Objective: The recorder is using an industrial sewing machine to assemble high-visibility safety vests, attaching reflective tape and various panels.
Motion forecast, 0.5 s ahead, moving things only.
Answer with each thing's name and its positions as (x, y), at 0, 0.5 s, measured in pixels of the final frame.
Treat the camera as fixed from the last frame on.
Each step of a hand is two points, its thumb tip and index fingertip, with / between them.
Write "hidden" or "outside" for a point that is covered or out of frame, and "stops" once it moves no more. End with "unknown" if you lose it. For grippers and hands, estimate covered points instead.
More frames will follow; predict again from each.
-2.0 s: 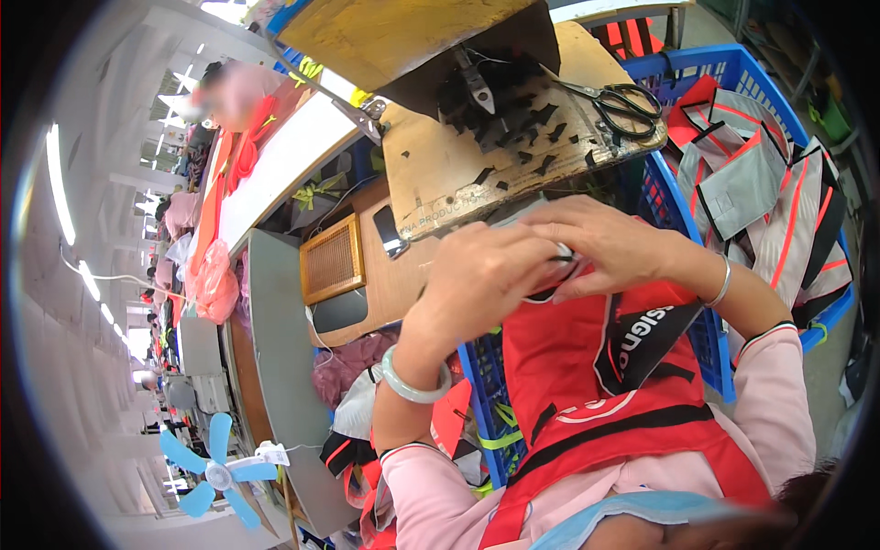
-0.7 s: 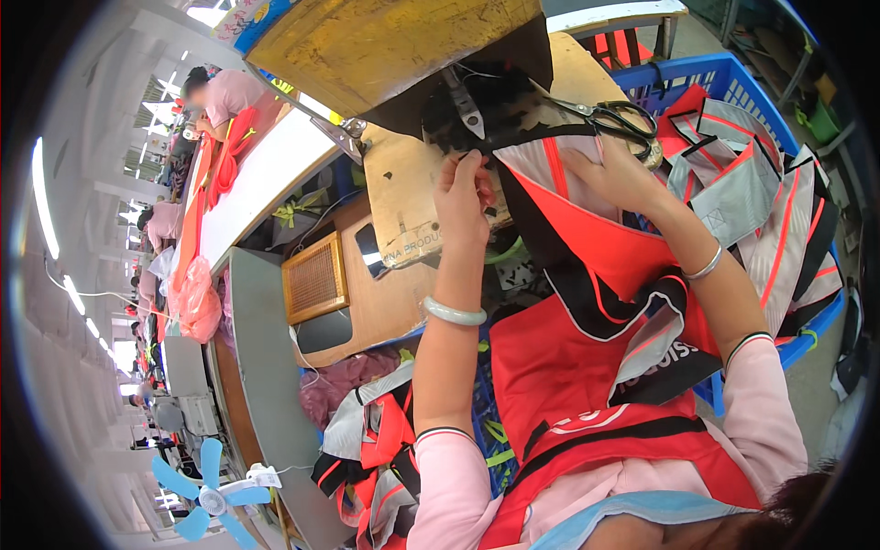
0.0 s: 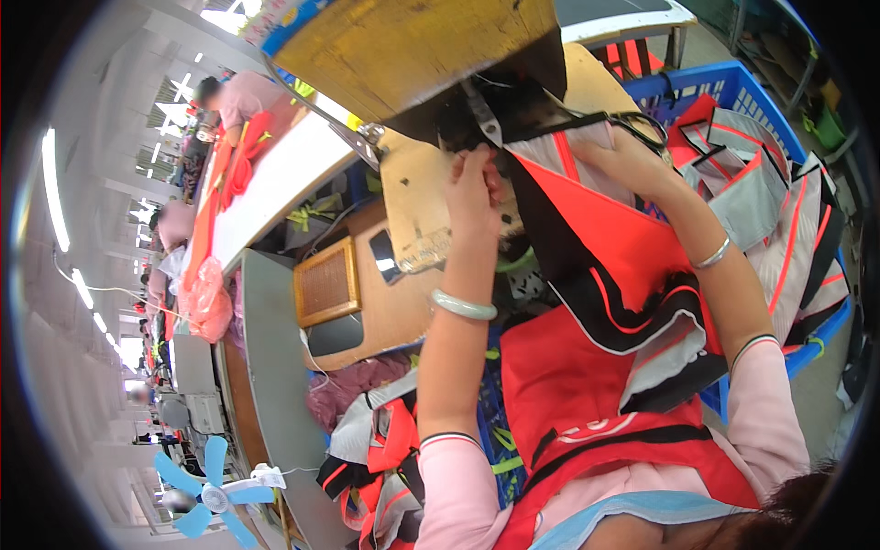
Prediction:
orange, grey and black safety vest with white lettering: (612, 247) (796, 256)
left hand: (479, 144)/(482, 153) (462, 343)/(467, 347)
right hand: (578, 143)/(579, 148) (833, 147)/(832, 115)

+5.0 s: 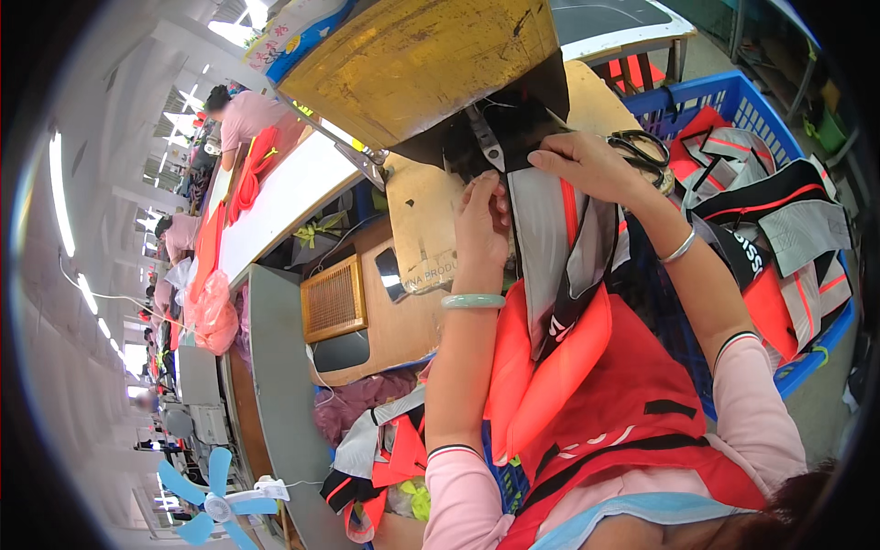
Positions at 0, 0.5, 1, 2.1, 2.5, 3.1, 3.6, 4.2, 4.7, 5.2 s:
orange, grey and black safety vest with white lettering: (557, 309) (563, 361) (499, 407) (542, 351) (524, 331) (529, 288) (526, 275) (523, 274) (542, 302) (639, 306)
left hand: (490, 175)/(491, 176) (528, 256)/(538, 249) (501, 388)/(508, 378) (560, 303)/(545, 287) (536, 271)/(526, 266) (503, 201)/(500, 202) (492, 185)/(489, 184) (490, 182)/(485, 179) (497, 241)/(496, 241) (642, 276)/(610, 275)
right hand: (535, 157)/(560, 162) (542, 298)/(561, 285) outside/(531, 505) (584, 300)/(582, 280) (574, 258)/(574, 244) (534, 193)/(539, 187) (522, 180)/(528, 173) (517, 173)/(522, 170) (602, 210)/(601, 199) (602, 336)/(595, 318)

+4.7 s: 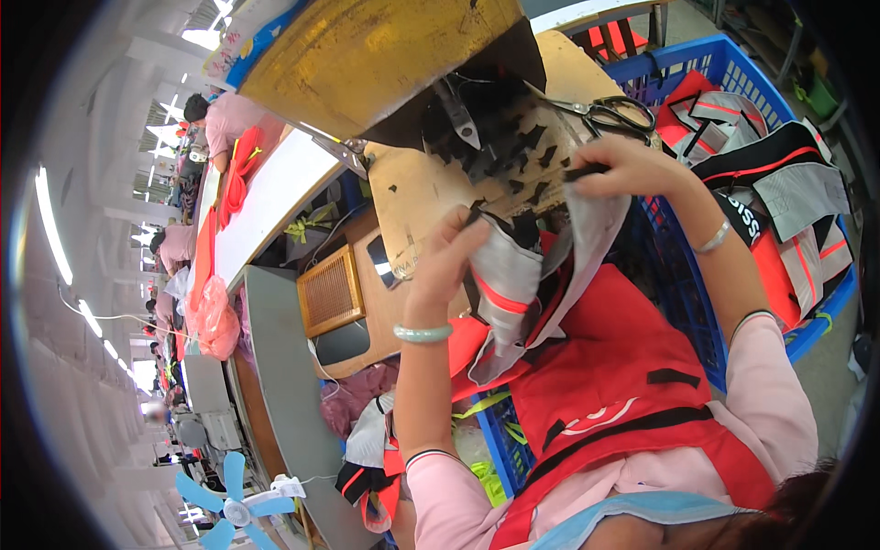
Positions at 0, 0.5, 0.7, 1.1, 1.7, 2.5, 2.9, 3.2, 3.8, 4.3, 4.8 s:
orange, grey and black safety vest with white lettering: (529, 282) (630, 279) (602, 296) (612, 318) (590, 340) (495, 280) (493, 270) (494, 266) (488, 261) (574, 342) (613, 336)
left hand: (478, 224)/(478, 224) (630, 249)/(597, 250) (593, 250)/(590, 253) (597, 296)/(587, 270) (535, 309)/(532, 302) (447, 191)/(450, 200) (444, 184)/(449, 193) (440, 180)/(447, 188) (430, 188)/(435, 195) (584, 251)/(580, 236) (559, 309)/(546, 293)
right hand: (584, 184)/(583, 173) (595, 312)/(587, 294) (626, 279)/(627, 274) (624, 298)/(626, 289) (598, 284)/(592, 259) (505, 171)/(509, 157) (498, 161)/(499, 147) (493, 155)/(496, 143) (508, 134)/(513, 124) (600, 337)/(576, 320) (617, 279)/(624, 274)

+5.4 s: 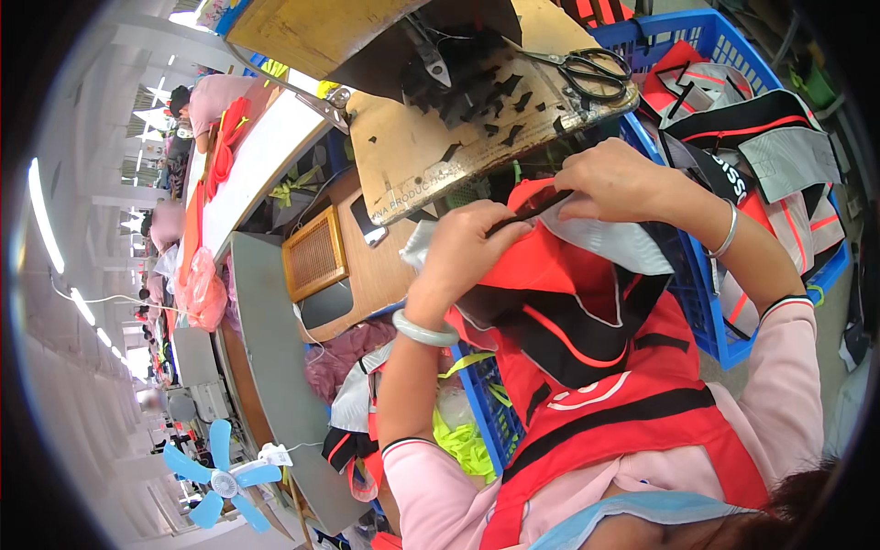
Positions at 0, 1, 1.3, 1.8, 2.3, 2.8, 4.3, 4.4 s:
orange, grey and black safety vest with white lettering: (571, 282) (528, 190) (525, 175) (520, 178) (594, 262) (615, 254) (567, 176) (564, 171)
left hand: (526, 231)/(513, 225) (449, 122)/(444, 131) (439, 109)/(440, 118) (417, 113)/(421, 125) (511, 273)/(507, 269) (585, 246)/(573, 253) (450, 139)/(453, 151) (447, 133)/(451, 144)
right hand: (570, 211)/(572, 192) (493, 98)/(514, 105) (481, 83)/(501, 92) (504, 62)/(520, 76) (719, 184)/(723, 184) (570, 308)/(548, 272) (516, 124)/(513, 100) (511, 120)/(510, 99)

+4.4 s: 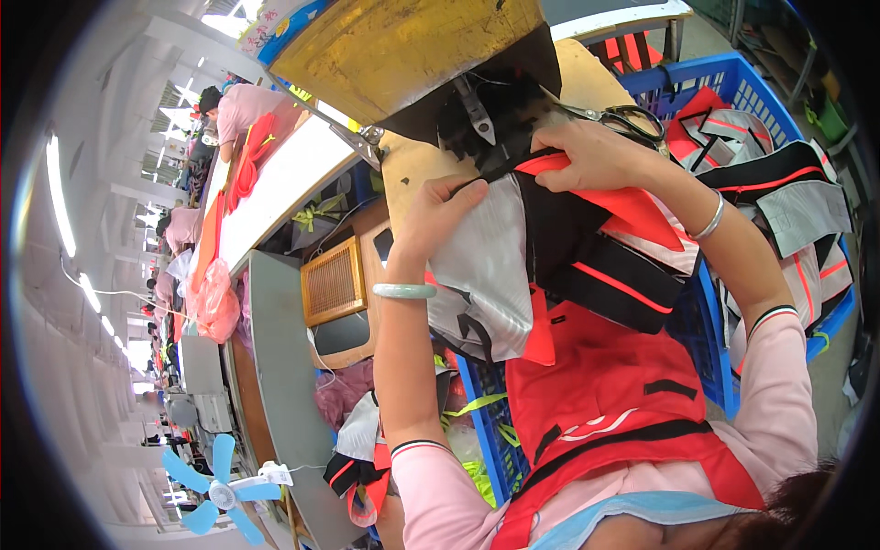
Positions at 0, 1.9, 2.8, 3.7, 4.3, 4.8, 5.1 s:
orange, grey and black safety vest with white lettering: (598, 241) hidden (798, 240) stops
grey, orange and black safety vest: (478, 268) (533, 343) (589, 331) (582, 316) (570, 316) (526, 263) (519, 248)
left hand: (484, 189)/(486, 198) (500, 306)/(502, 307) (589, 289)/(586, 283) (551, 299)/(565, 274) (537, 250)/(527, 233) (498, 190)/(493, 183) (490, 167)/(484, 166)

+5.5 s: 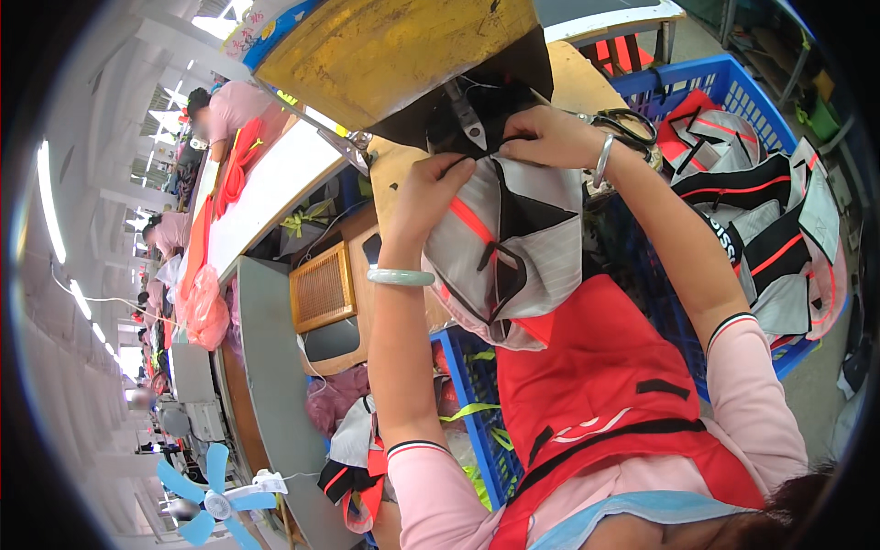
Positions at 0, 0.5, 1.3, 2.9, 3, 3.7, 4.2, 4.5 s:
grey, orange and black safety vest: (505, 247) (521, 301) (611, 328) (516, 286) (518, 286) (509, 278) (508, 367) (517, 356)
left hand: (472, 166)/(468, 163) (482, 228)/(480, 219) (569, 305)/(552, 266) (459, 175)/(458, 195) (457, 171)/(458, 189) (442, 158)/(444, 164) (441, 300)/(446, 304) (432, 296)/(432, 288)
right hand: (506, 150)/(510, 147) (566, 251)/(566, 236) (572, 274)/(582, 263) (514, 184)/(521, 163) (511, 181)/(519, 161) (501, 156)/(509, 143) (527, 343)/(522, 306) (481, 403)/(491, 379)

